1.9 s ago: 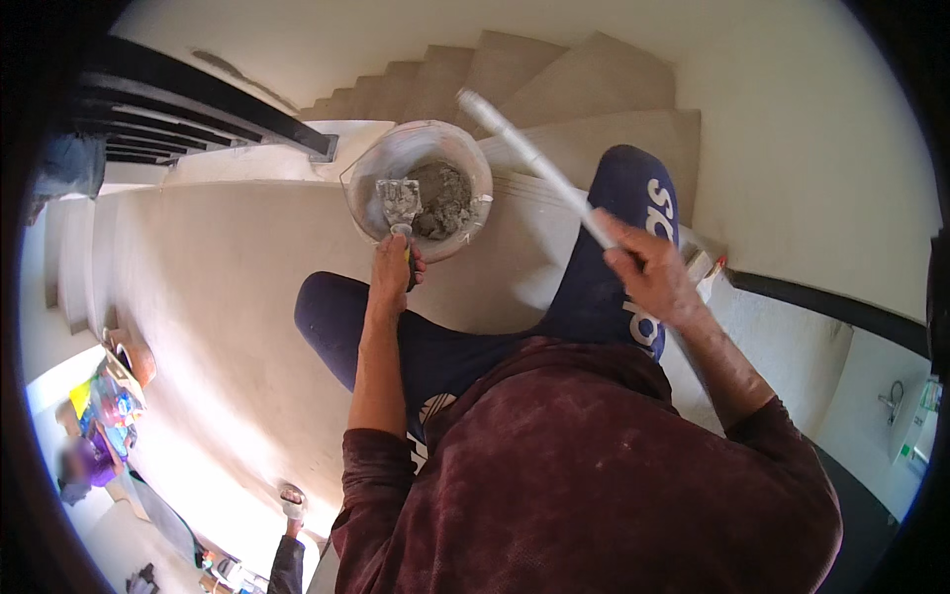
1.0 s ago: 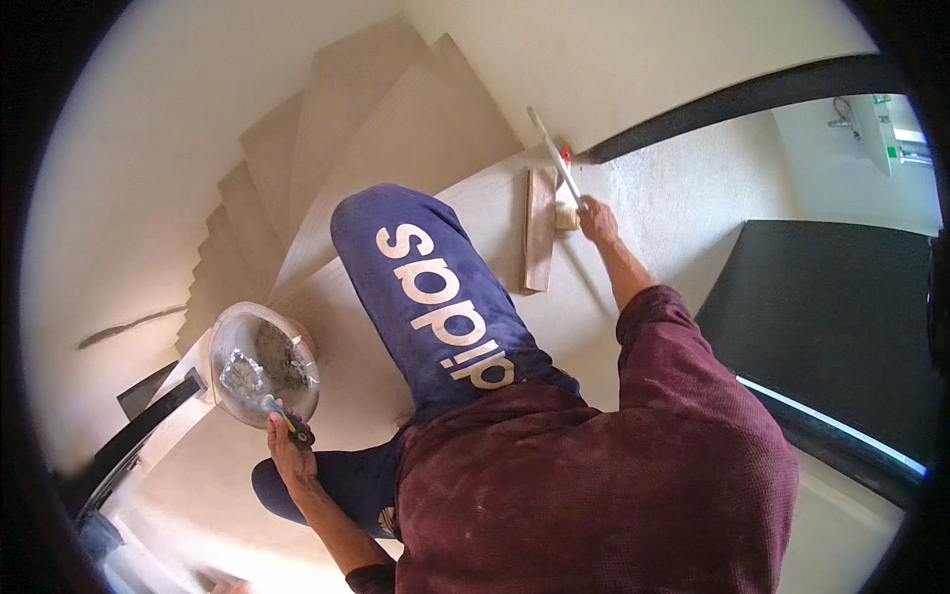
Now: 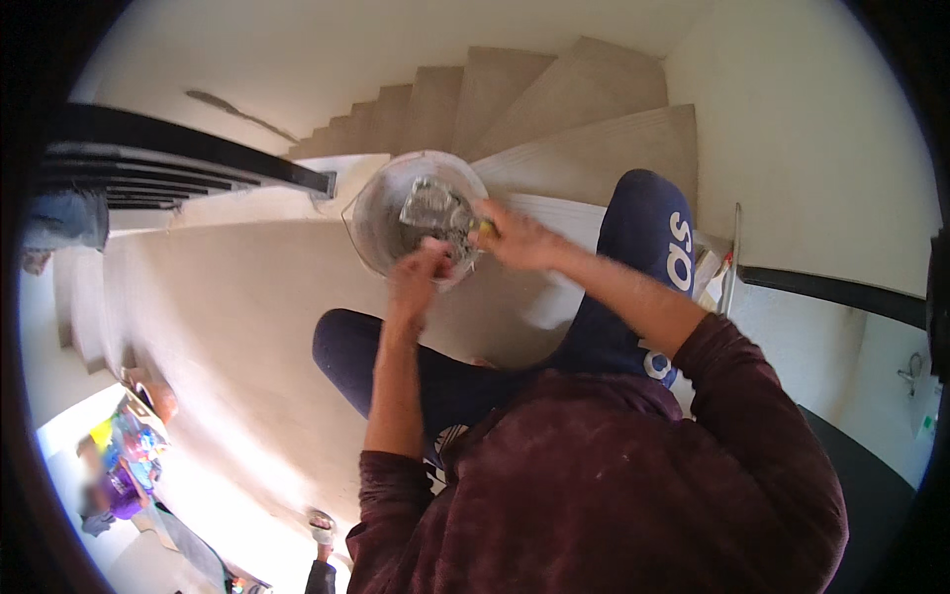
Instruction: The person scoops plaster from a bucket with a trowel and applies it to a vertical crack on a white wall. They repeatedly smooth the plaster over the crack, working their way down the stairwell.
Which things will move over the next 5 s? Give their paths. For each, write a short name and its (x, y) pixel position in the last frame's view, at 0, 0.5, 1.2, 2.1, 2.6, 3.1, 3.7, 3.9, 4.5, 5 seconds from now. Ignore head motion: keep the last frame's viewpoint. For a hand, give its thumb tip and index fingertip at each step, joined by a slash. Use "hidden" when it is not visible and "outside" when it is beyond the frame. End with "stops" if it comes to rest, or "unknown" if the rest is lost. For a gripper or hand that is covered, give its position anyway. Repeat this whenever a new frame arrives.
white plastic plaster bucket: (420, 218) (435, 219) (437, 213) (438, 209) (453, 209) (465, 207) (470, 214) (475, 215) (473, 215) (476, 202)
putty knife with black and yellow handle: (454, 217) (487, 210) (488, 213) (534, 218) (532, 183) (513, 250) (500, 236) (486, 246) (492, 225) (538, 219)
left hand: (439, 252)/(444, 251) (367, 218)/(374, 227) (366, 199)/(376, 199) (366, 206)/(378, 205) (390, 187)/(401, 183) (412, 180)/(417, 177) (420, 185)/(427, 181) (429, 184)/(433, 181) (428, 182)/(432, 184) (419, 173)/(412, 205)
right hand: (462, 228)/(469, 189) (501, 202)/(506, 211) (520, 220)/(521, 212) (555, 235)/(560, 248) (562, 189)/(575, 199) (523, 252)/(525, 268) (528, 243)/(528, 238) (514, 248)/(511, 244) (520, 232)/(522, 232) (557, 205)/(557, 230)

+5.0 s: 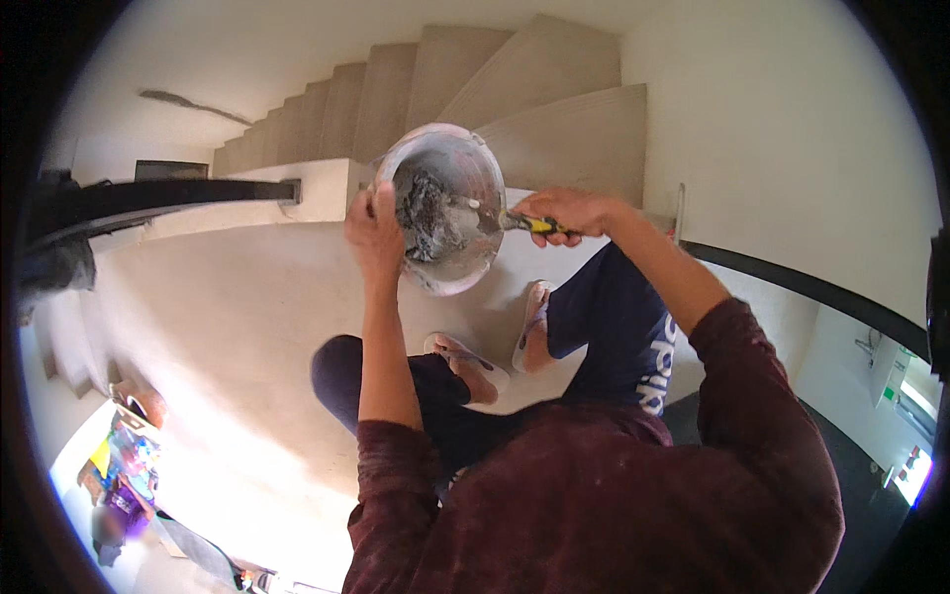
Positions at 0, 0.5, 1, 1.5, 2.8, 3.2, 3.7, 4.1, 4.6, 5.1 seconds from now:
white plastic plaster bucket: (442, 209) (495, 138) outside hidden outside (402, 19) outside outside outside outside
putty knife with black and yellow handle: (502, 220) (607, 207) hidden hidden hidden hidden hidden hidden hidden hidden
left hand: (385, 183)/(380, 212) (291, 111)/(338, 139) unknown
right hand: (520, 206)/(520, 229) (653, 256)/(612, 232) (891, 138)/(791, 99) unknown

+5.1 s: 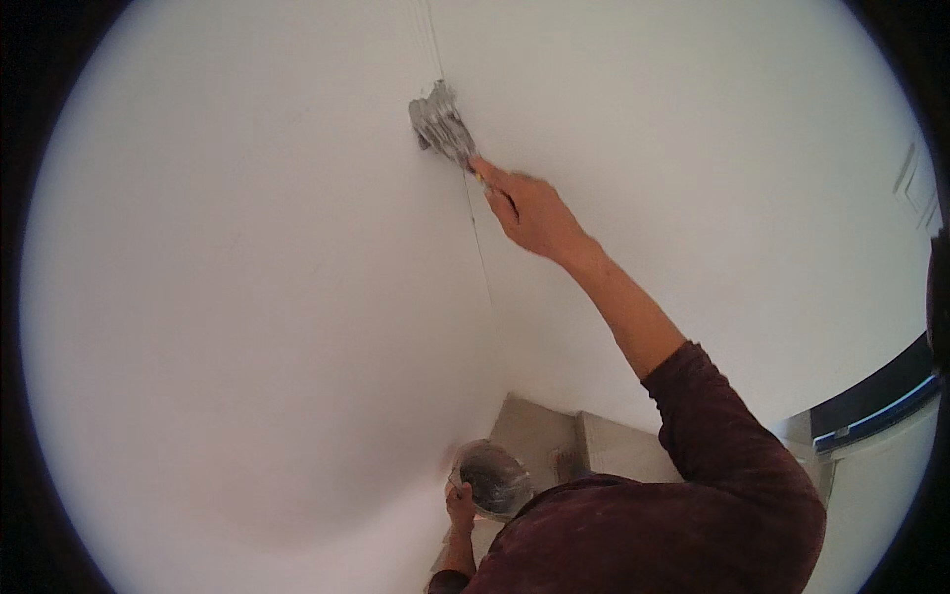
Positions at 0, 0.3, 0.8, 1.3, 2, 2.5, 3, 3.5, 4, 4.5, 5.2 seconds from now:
white plastic plaster bucket: (491, 480) (487, 479) (488, 479) (482, 480) (486, 477) (485, 478) (486, 474) (489, 470) (482, 466) (485, 465) (470, 479)
putty knife with black and yellow handle: (462, 151) (496, 198) (503, 217) (490, 234) (493, 237) (484, 241) (463, 226) (447, 222) (410, 181) (418, 128) (366, 303)
left hand: (467, 483)/(467, 492) (462, 484)/(463, 491) (466, 483)/(465, 497) (456, 488)/(459, 499) (460, 485)/(461, 489) (459, 489)/(460, 492) (457, 486)/(464, 498) (464, 482)/(469, 489) (458, 475)/(462, 490) (473, 464)/(467, 464) (447, 481)/(445, 473)
right hand: (492, 191)/(479, 161) (531, 229)/(515, 195) (530, 246)/(517, 212) (514, 261)/(503, 228) (520, 266)/(503, 236) (519, 269)/(496, 248) (495, 259)/(477, 231) (466, 255)/(456, 225) (438, 217)/(421, 184) (440, 187)/(430, 150) (388, 343)/(376, 307)

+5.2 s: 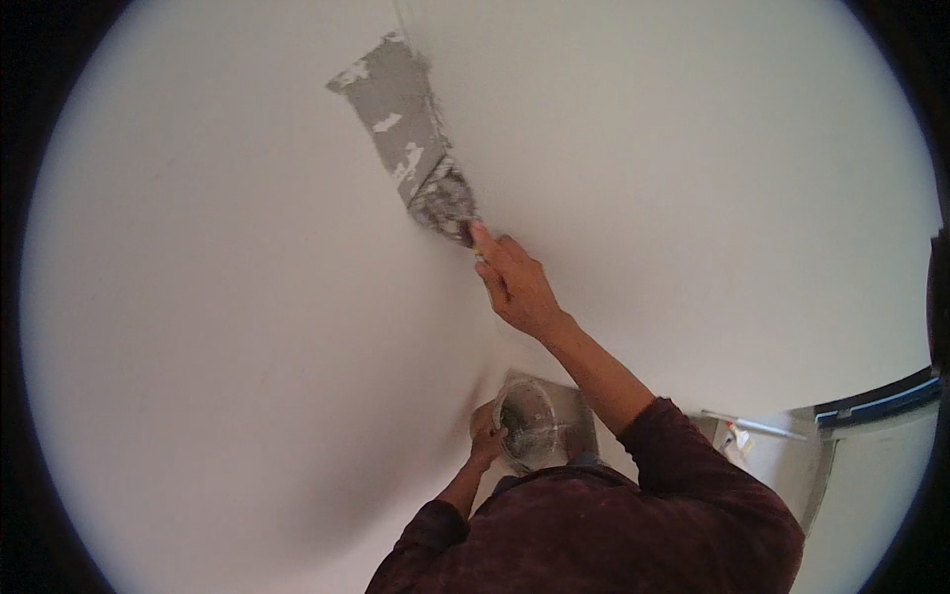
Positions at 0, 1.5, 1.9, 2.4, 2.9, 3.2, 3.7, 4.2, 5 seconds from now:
white plastic plaster bucket: (528, 420) (524, 402) (528, 405) (529, 391) stops
putty knife with black and yellow handle: (459, 221) (458, 5) (483, 33) (495, 35) (506, 55) (474, 23) (484, 62) (477, 57) (456, 97)
left hand: (507, 425)/(501, 417) (503, 395)/(494, 382) (507, 401)/(497, 385) (509, 388)/(501, 371) stops
right hand: (483, 267)/(475, 225) (483, 70)/(482, 7) (574, 76)/(503, 28) (564, 67)/(507, 35) (571, 94)/(517, 51) (547, 65)/(493, 23) (557, 98)/(498, 67) (526, 108)/(499, 71) (482, 134)/(467, 92)

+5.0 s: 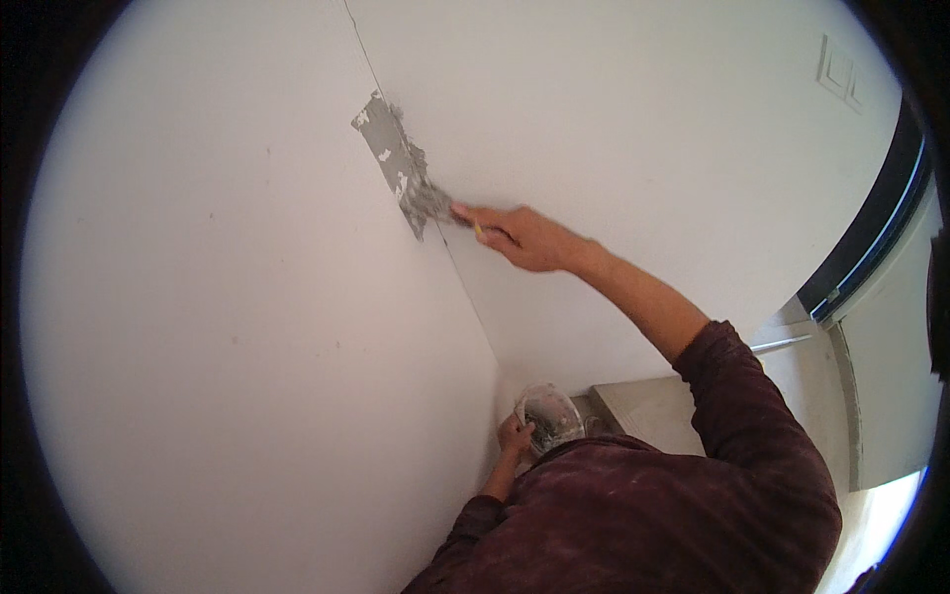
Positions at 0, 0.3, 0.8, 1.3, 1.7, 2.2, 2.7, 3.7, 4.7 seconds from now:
white plastic plaster bucket: (551, 419) (549, 420) (551, 423) (552, 425) (552, 426) (556, 422) (552, 426) (549, 431) (545, 451)
putty knife with black and yellow handle: (448, 212) (481, 235) (477, 261) (432, 165) (509, 260) (492, 206) (493, 217) (483, 245) (431, 143)
left hand: (532, 425)/(524, 420) (531, 426)/(523, 421) (532, 430)/(523, 421) (527, 426)/(516, 416) (533, 426)/(523, 409) (532, 426)/(522, 409) (528, 428)/(518, 413) (523, 431)/(511, 422) (519, 462)/(522, 473)
right hand: (478, 236)/(454, 206) (506, 256)/(487, 234) (503, 278)/(487, 267) (460, 192)/(435, 167) (546, 278)/(514, 258) (537, 219)/(493, 200) (538, 247)/(501, 217) (510, 267)/(487, 241) (472, 173)/(442, 149)

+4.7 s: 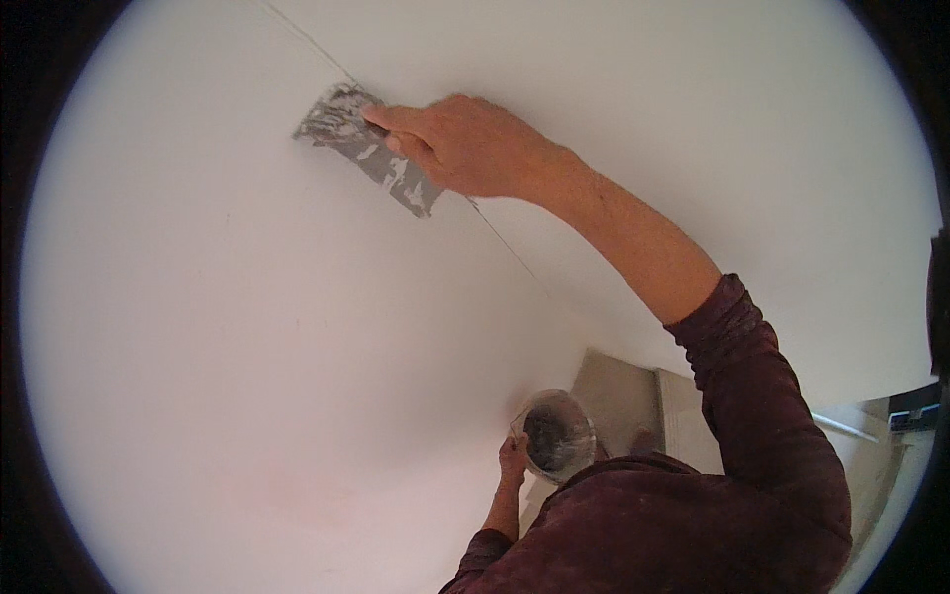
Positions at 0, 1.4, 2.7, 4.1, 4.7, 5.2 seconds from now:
white plastic plaster bucket: (555, 435) (556, 434) (568, 406) (571, 399) stops
putty knife with black and yellow handle: (359, 122) (444, 191) (484, 200) (488, 242) (496, 219) (464, 233)
left hand: (524, 436)/(524, 447) (530, 435)/(526, 451) (552, 398)/(550, 377) (552, 390)/(553, 379) stops
right hand: (406, 150)/(387, 121) (476, 211)/(458, 183) (533, 224)/(488, 197) (533, 280)/(493, 242) (538, 257)/(501, 222) (507, 281)/(473, 232)

